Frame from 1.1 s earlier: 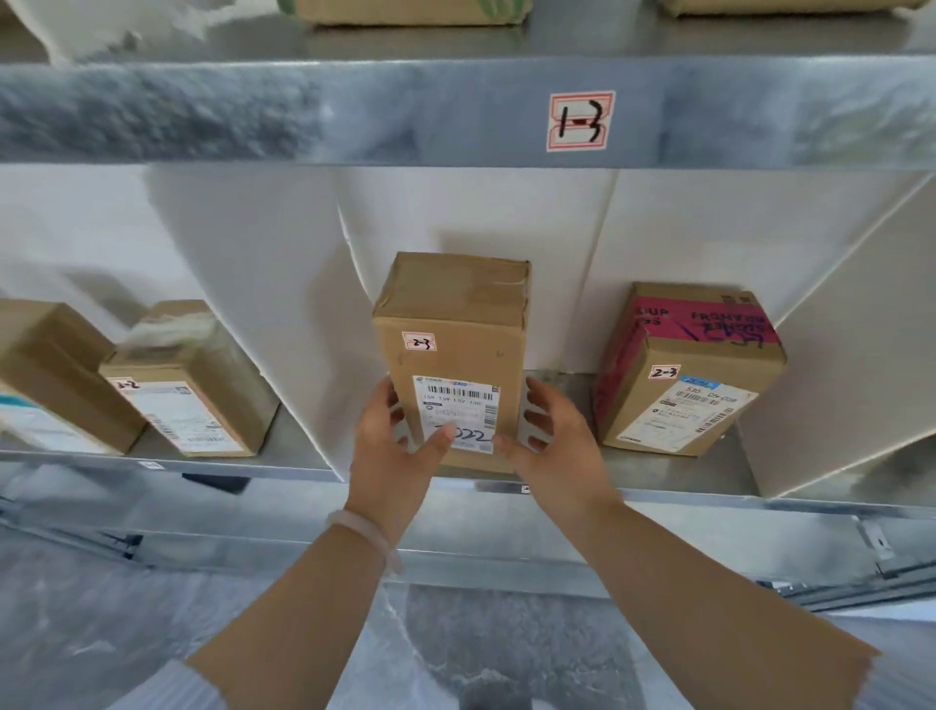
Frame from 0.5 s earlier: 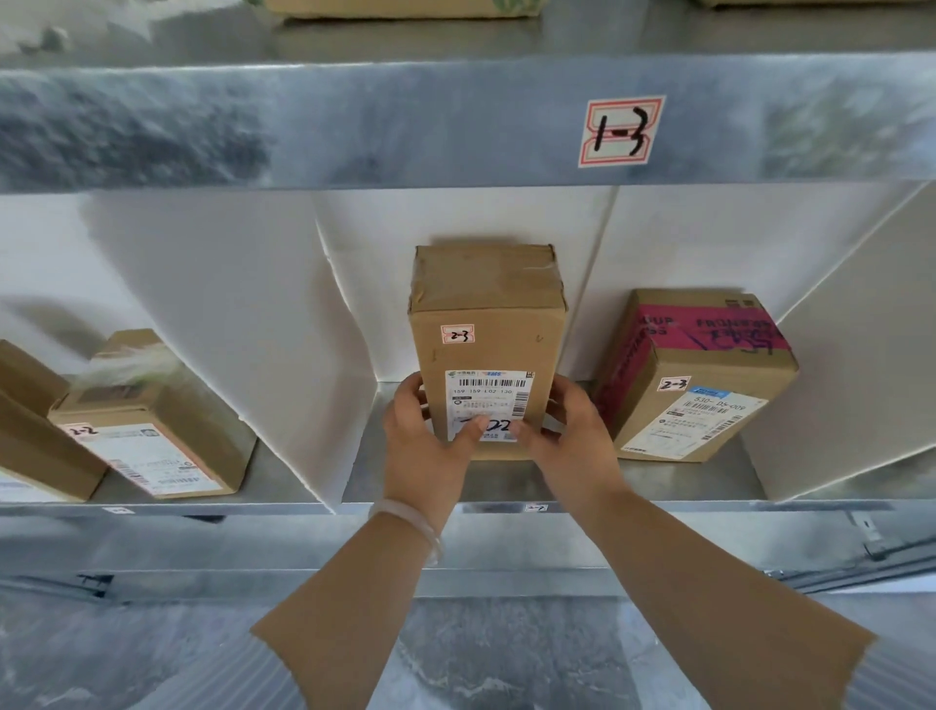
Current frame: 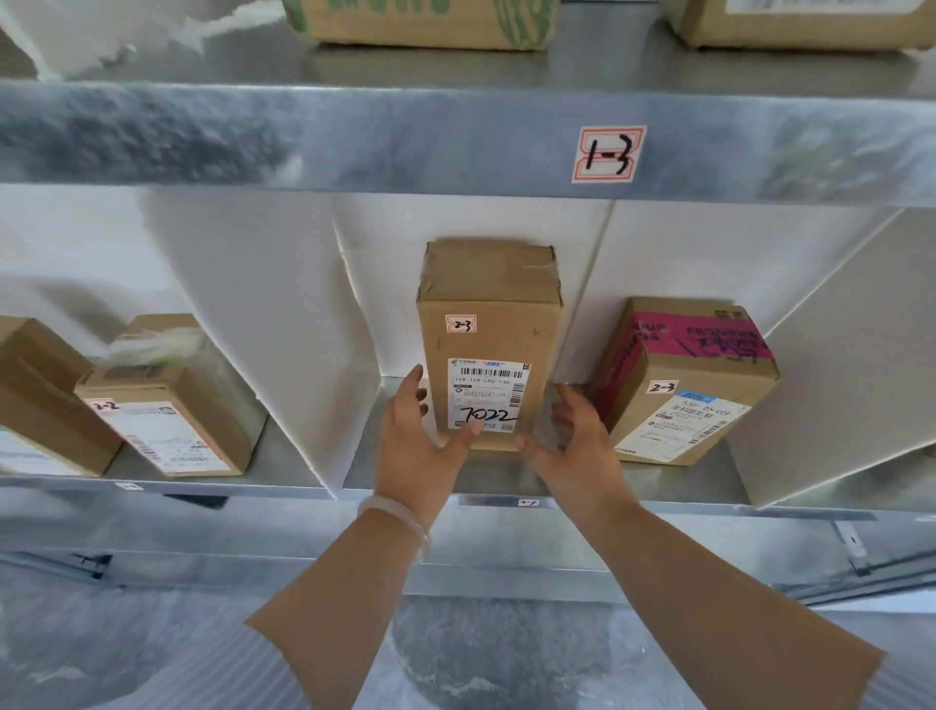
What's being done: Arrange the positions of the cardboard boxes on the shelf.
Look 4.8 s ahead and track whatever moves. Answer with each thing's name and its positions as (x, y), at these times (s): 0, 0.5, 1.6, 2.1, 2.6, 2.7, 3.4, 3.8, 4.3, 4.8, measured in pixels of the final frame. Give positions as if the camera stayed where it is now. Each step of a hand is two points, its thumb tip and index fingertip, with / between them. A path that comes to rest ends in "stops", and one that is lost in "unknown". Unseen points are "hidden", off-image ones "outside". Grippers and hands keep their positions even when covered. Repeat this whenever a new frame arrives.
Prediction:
narrow cardboard box with clear tape and red-edged label: (171, 398) (171, 398) (193, 386) (245, 365) stops
cardboard box with blue-striped label: (44, 403) (44, 403) (44, 403) (44, 403) (44, 403) (44, 403) (44, 403) (44, 382) (44, 355) (6, 359)
left hand: (478, 422)/(429, 369) (352, 532)/(304, 482) (182, 448)/(155, 397) (227, 418)/(210, 364) (216, 432)/(195, 373) (189, 459)/(168, 396) outside (21, 436)/outside (48, 408)/(24, 372) (6, 449)/(5, 386)
right hand: (511, 437)/(556, 385) (396, 548)/(391, 503) (204, 445)/(228, 397) (248, 419)/(269, 378) (232, 449)/(294, 400) (217, 476)/(278, 427) (25, 458)/(92, 388) (43, 443)/(32, 392) (63, 410)/(74, 368) (49, 451)/(101, 400)

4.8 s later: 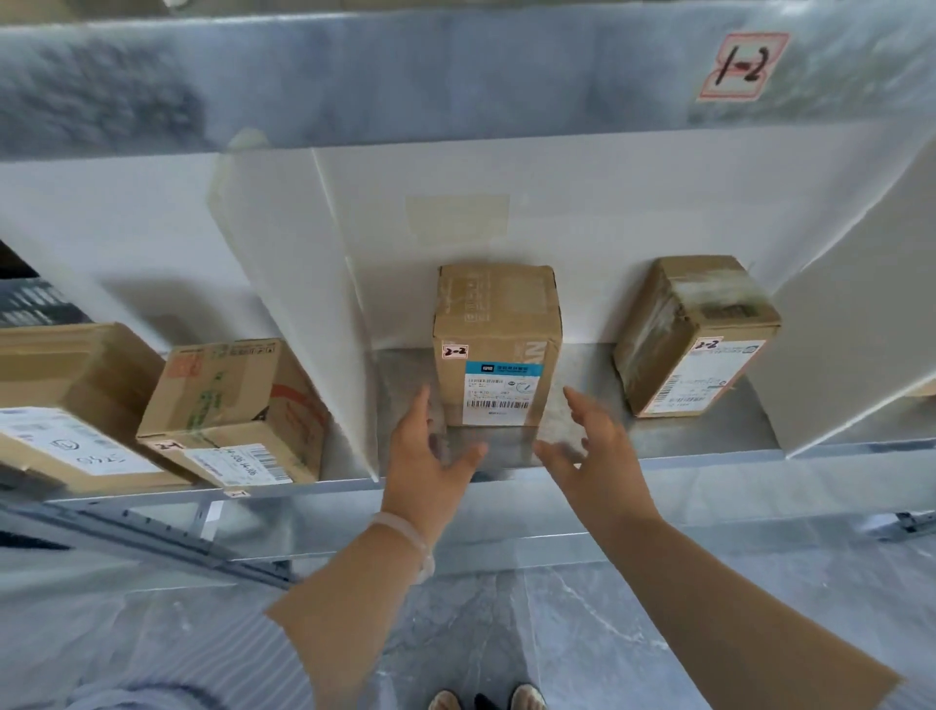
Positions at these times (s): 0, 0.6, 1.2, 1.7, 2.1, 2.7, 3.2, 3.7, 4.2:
small cardboard box with green-printed tape: (237, 414) (237, 414) (237, 414) (248, 414) (252, 413) (243, 415) (241, 415) (236, 410) (266, 359)
white divider panel: (300, 300) (300, 300) (300, 300) (333, 301) (352, 315) (365, 313) (375, 308) (388, 306) (388, 306)
left hand: (488, 444)/(433, 383) (325, 527)/(263, 484) (241, 496)/(196, 452) (248, 483)/(227, 447) (252, 484)/(226, 447) (246, 485)/(221, 446) (245, 488)/(224, 444) (233, 475)/(226, 436) (268, 436)/(263, 371)
right hand: (538, 441)/(564, 385) (403, 522)/(403, 459) (314, 522)/(319, 488) (307, 419)/(340, 422) (339, 413)/(358, 418) (350, 413)/(369, 408) (327, 441)/(381, 415) (272, 492)/(288, 430) (282, 446)/(308, 380)

